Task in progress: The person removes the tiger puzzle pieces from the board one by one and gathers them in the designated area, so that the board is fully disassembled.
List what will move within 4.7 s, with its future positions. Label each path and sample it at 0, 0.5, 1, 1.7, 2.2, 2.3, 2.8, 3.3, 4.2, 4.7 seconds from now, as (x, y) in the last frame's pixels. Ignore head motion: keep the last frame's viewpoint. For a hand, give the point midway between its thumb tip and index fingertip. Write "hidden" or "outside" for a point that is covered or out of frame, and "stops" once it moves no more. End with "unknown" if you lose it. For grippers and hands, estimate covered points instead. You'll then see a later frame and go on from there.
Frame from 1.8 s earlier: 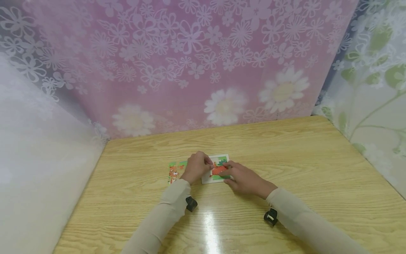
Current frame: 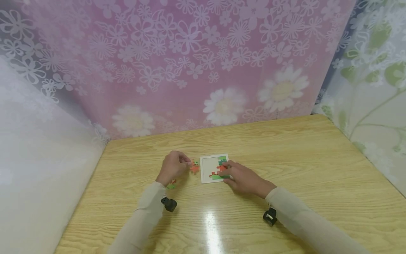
orange tiger puzzle piece: (194, 168) (185, 172) stops
left hand: (196, 164) (187, 168) (185, 171) (186, 172) (187, 171) (189, 170) (208, 170) (217, 174) stops

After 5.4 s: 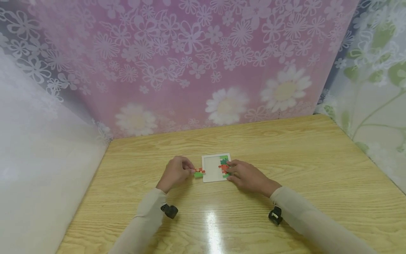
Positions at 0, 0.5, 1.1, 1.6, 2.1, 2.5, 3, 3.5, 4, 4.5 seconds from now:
green and orange edge puzzle piece: (199, 173) (190, 176) (187, 181) stops
left hand: (199, 170) (190, 174) (187, 178) (186, 179) (188, 180) (188, 181) (195, 173) (213, 165) (224, 161) (226, 162)

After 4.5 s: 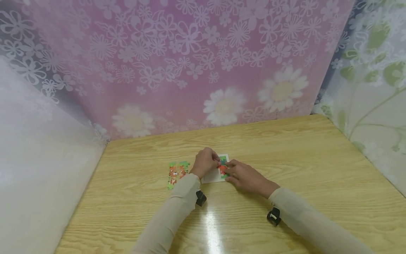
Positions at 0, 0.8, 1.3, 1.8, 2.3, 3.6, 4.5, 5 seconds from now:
green and teal corner puzzle piece: (223, 160) (222, 159) (222, 159) (218, 160) (203, 161) (196, 165) hidden hidden
left hand: (224, 162) (224, 162) (224, 162) (220, 161) (204, 163) (198, 168) (215, 167) (222, 168)

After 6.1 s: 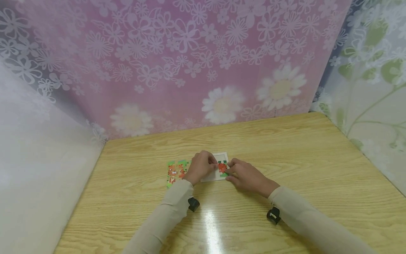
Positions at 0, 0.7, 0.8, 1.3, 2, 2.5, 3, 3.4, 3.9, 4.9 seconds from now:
orange and dark green puzzle piece: (222, 166) (213, 164) (210, 164) (199, 165) (193, 172) (194, 173) (194, 173) (190, 173) stops
left hand: (222, 165) (212, 164) (209, 164) (199, 166) (194, 171) (193, 173) (194, 173) (194, 172) (214, 169) (226, 172)

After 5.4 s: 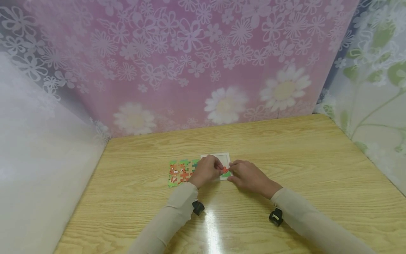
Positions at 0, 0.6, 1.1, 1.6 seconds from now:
orange and light green corner puzzle piece: (226, 173) (226, 173) (226, 172) (215, 171)
left hand: (227, 171) (228, 170) (227, 169) (217, 168)

